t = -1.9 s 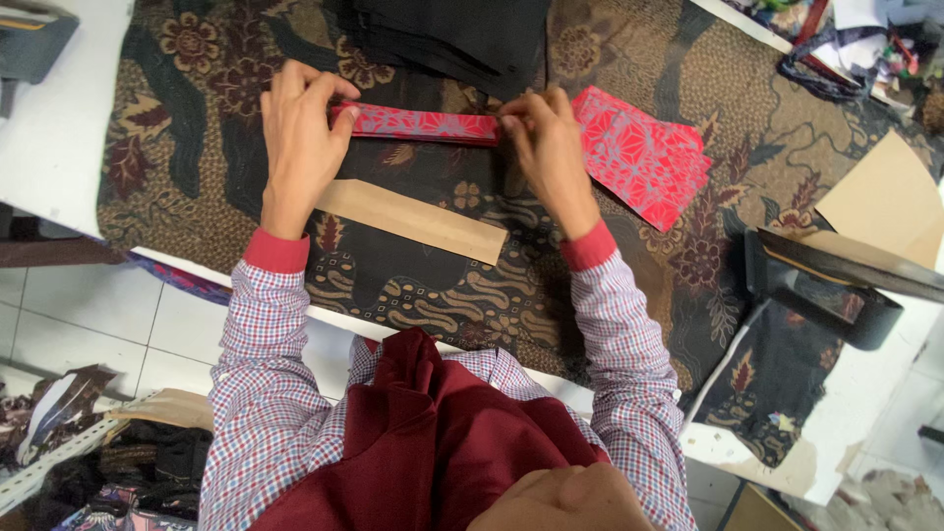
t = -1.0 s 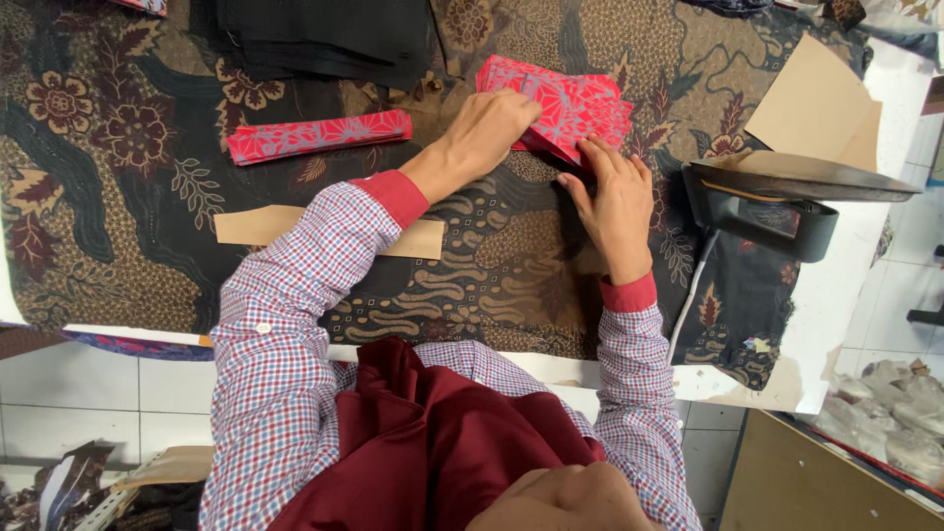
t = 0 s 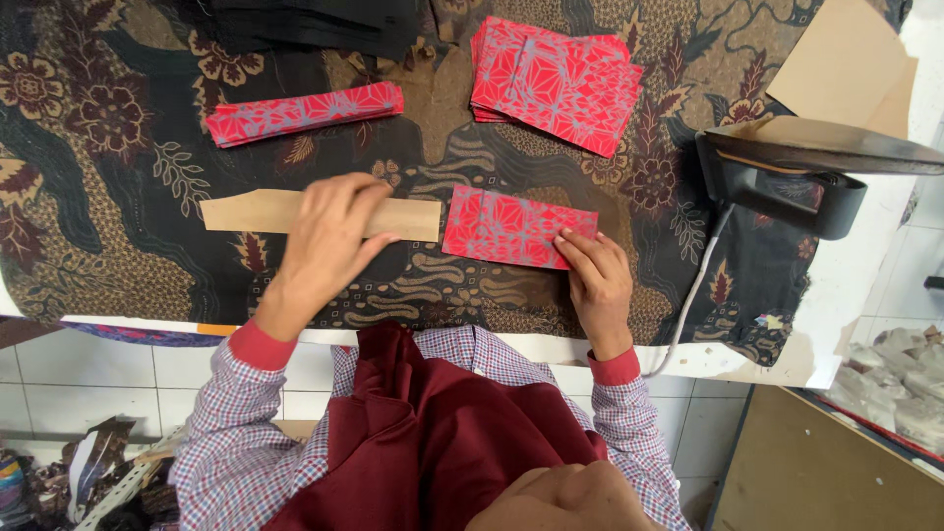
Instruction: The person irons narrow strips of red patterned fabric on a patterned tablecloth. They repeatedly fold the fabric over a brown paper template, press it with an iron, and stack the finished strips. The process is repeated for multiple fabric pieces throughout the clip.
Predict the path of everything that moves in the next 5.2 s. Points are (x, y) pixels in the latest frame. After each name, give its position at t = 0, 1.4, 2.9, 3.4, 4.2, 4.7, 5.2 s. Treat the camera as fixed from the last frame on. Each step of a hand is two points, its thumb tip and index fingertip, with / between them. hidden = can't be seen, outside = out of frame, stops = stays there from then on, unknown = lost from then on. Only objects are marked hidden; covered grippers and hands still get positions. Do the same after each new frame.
brown paper template: (322, 215) (501, 246) (504, 247) (504, 244) (488, 239) stops
clothes iron: (804, 167) (804, 167) (804, 167) (804, 167) (804, 167) (804, 167) (600, 276)
left hand: (390, 241)/(382, 200) (442, 239)/(437, 227) (486, 254)/(485, 243) (487, 245)/(518, 207) (530, 264)/(544, 216) (525, 257)/(542, 220) (521, 252)/(539, 222)
right hand: (571, 262)/(559, 239) (596, 253)/(627, 237) (569, 265)/(580, 260) (567, 261)/(576, 212) (581, 250)/(583, 230) (752, 223)/(803, 212) (629, 289)/(648, 276)

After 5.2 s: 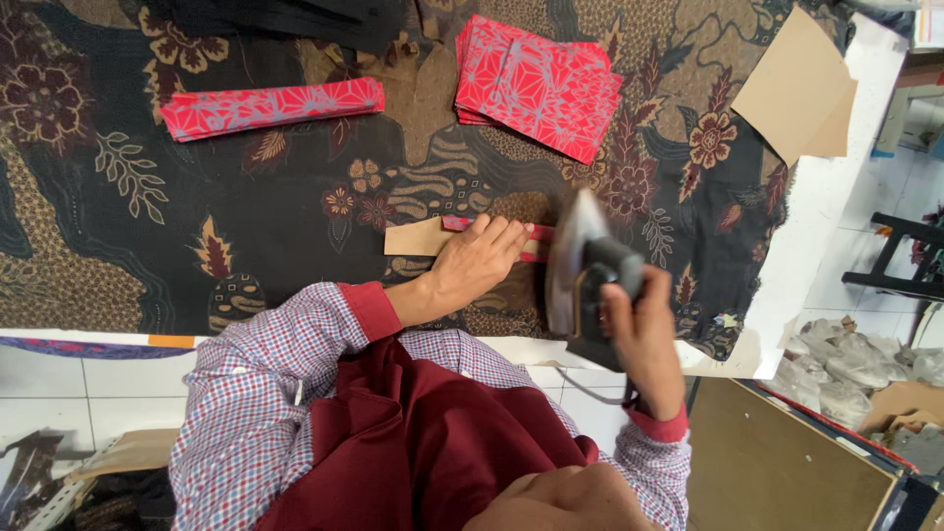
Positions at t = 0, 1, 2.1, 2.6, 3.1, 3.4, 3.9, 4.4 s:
brown paper template: (479, 242) (469, 238) (470, 238) (475, 238) (479, 237) (466, 238) (267, 226) (259, 229)
clothes iron: (590, 277) (514, 218) (496, 262) (728, 238) (730, 203) stops
left hand: (507, 251)/(526, 221) (451, 262)/(444, 247) (407, 229)/(413, 211) (417, 243)/(421, 211) (410, 229)/(421, 218) (393, 229)/(406, 215) (193, 234)/(196, 213) (474, 268)/(478, 259)
right hand: (613, 289)/(630, 276) (509, 237)/(531, 217) (481, 290)/(506, 271) (771, 264)/(764, 258) (579, 262)/(588, 249) (560, 258)/(568, 258) (561, 270)/(564, 262) (547, 269)/(546, 251)

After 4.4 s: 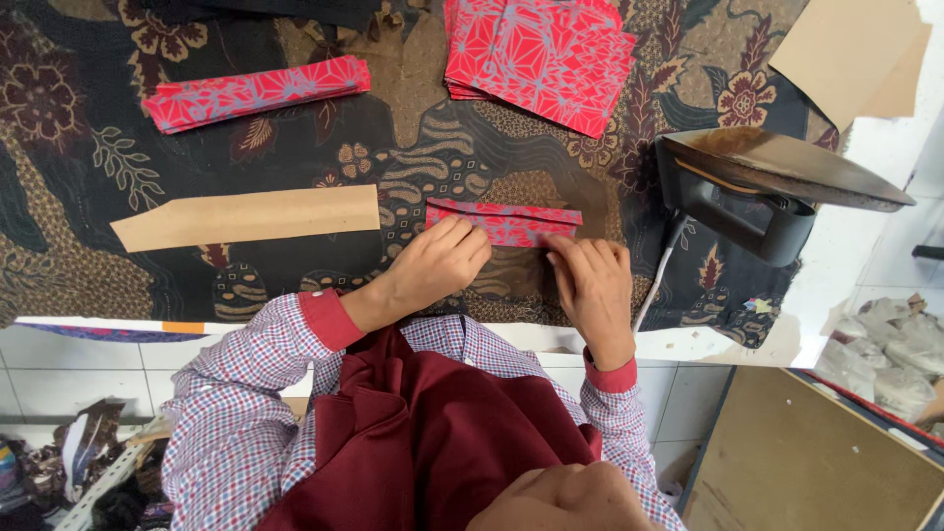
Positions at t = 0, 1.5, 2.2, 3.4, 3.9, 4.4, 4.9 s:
clothes iron: (764, 186) (764, 186) (764, 186) (586, 242) (587, 241) (541, 240) (487, 227)
red patterned fabric piece: (503, 226) (517, 221) (502, 221) (497, 225) (487, 225) (469, 225) hidden
left hand: (472, 256)/(476, 246) (481, 225)/(490, 212) (500, 252)/(521, 221) (462, 231)/(455, 213) (448, 224)/(433, 218) (445, 219)/(430, 215) (409, 208)/(419, 189)
right hand: (551, 255)/(549, 237) (560, 223)/(577, 231) (500, 285)/(546, 224) (568, 264)/(610, 253) (571, 265)/(612, 254) (536, 264)/(569, 249) (484, 253)/(519, 233)

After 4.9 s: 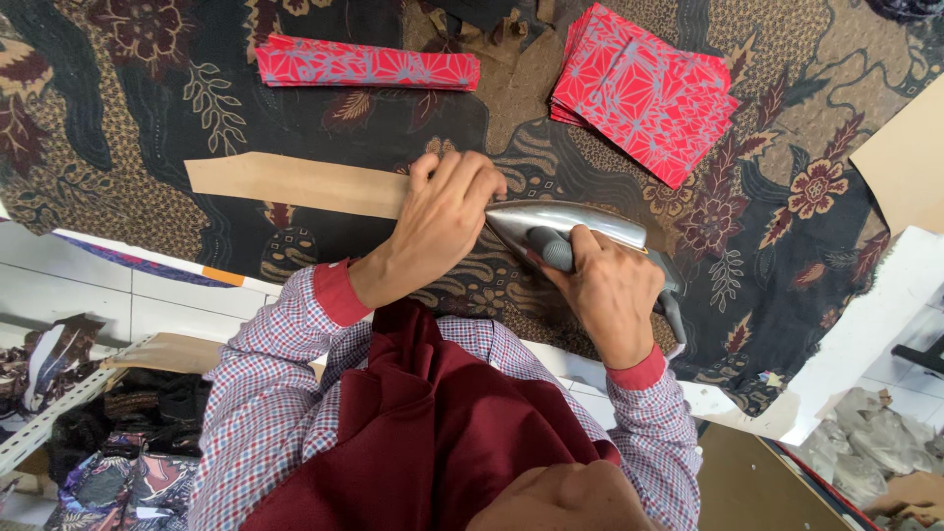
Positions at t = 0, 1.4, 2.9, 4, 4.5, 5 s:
clothes iron: (575, 243) (864, 273) (875, 276) stops
red patterned fabric piece: hidden (559, 228) (359, 105) stops
red patterned fabric piece: hidden hidden (648, 68) (659, 74) (655, 64) (568, 219)
left hand: (481, 204)/(499, 188) (506, 203)/(516, 192) (347, 504)/(466, 464) (496, 430)/(549, 403) (647, 55)/(646, 46) (508, 220)/(523, 206)
right hand: (539, 264)/(581, 254) (785, 298)/(819, 300) (596, 129)/(648, 73) (626, 117)/(660, 116) (638, 101)/(678, 99) (611, 263)/(612, 246)

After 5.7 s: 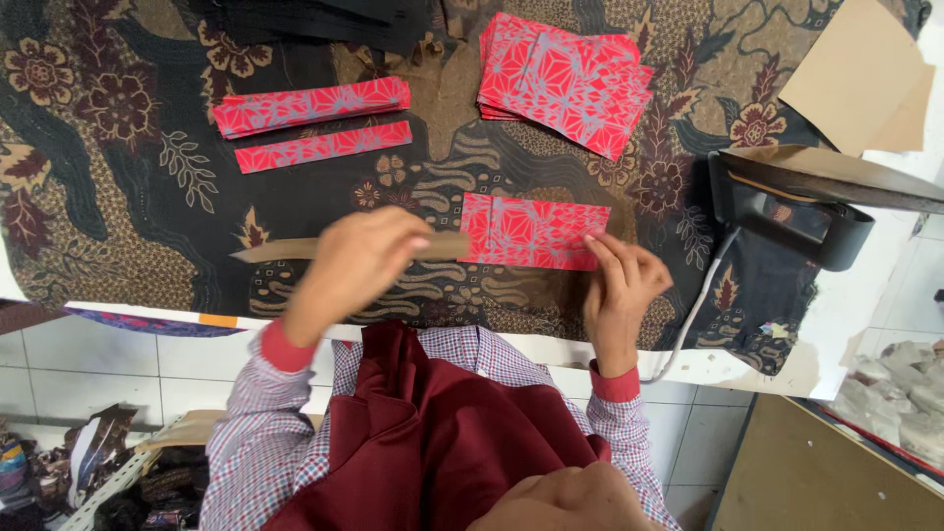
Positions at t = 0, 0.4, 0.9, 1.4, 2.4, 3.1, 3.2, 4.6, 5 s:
brown paper template: (354, 248) (503, 244) (502, 240) (501, 240) (508, 240) (509, 241) (509, 240) (499, 247) (500, 252)
clothes iron: (814, 196) (814, 196) (814, 196) (814, 196) (814, 196) (814, 196) (814, 196) (591, 270) (584, 259)
left hand: (420, 243)/(422, 235) (460, 238)/(462, 222) (442, 229)/(437, 220) (456, 237)/(471, 220) (507, 259)/(504, 244) (506, 243)/(535, 219) (514, 251)/(545, 222) (525, 259)/(547, 230) (489, 271)/(491, 221)
right hand: (592, 265)/(588, 244) (599, 257)/(606, 262) (595, 245)/(612, 257) (592, 244)/(606, 243) (576, 262)/(582, 254) (577, 257)/(581, 215) (577, 258)/(577, 228) (606, 293)/(631, 285) (598, 278)/(634, 274)

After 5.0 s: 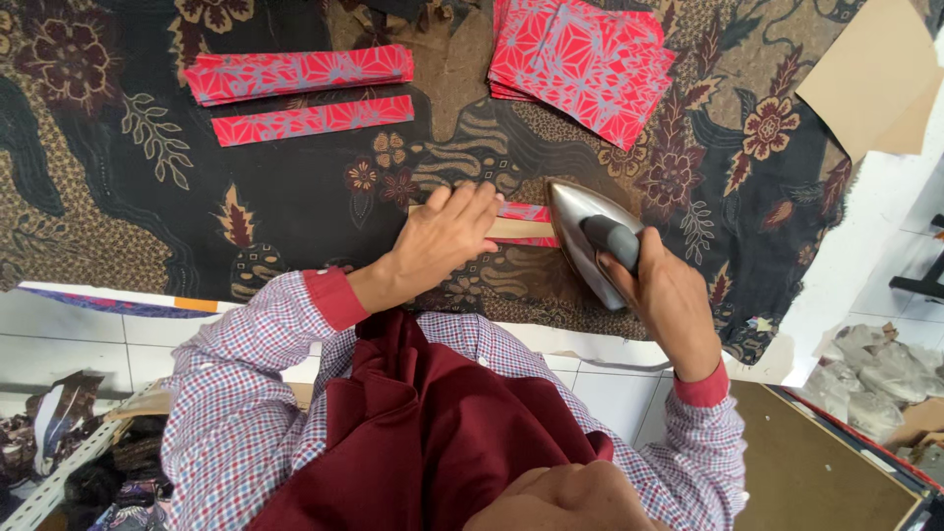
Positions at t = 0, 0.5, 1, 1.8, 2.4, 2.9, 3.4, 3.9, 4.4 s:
brown paper template: (504, 227) (489, 223) (502, 225) (492, 218) (504, 218) (392, 202) (295, 201) stops
clothes iron: (599, 240) (534, 202) (608, 261) (548, 253) (789, 196) stops
left hand: (490, 247)/(496, 194) (468, 244)/(459, 227) (470, 233)/(459, 226) (430, 217)/(434, 186) (423, 209)/(426, 195) (291, 186)/(294, 184) (479, 260)/(489, 245) (485, 236)/(489, 224) (478, 216)/(492, 202)
right hand: (605, 258)/(642, 255) (541, 221)/(561, 205) (608, 289)/(638, 265) (551, 275)/(569, 249) (673, 248)/(693, 247) (578, 251)/(587, 244) (562, 258)/(557, 241) (543, 254)/(560, 217) (578, 229)/(589, 227)

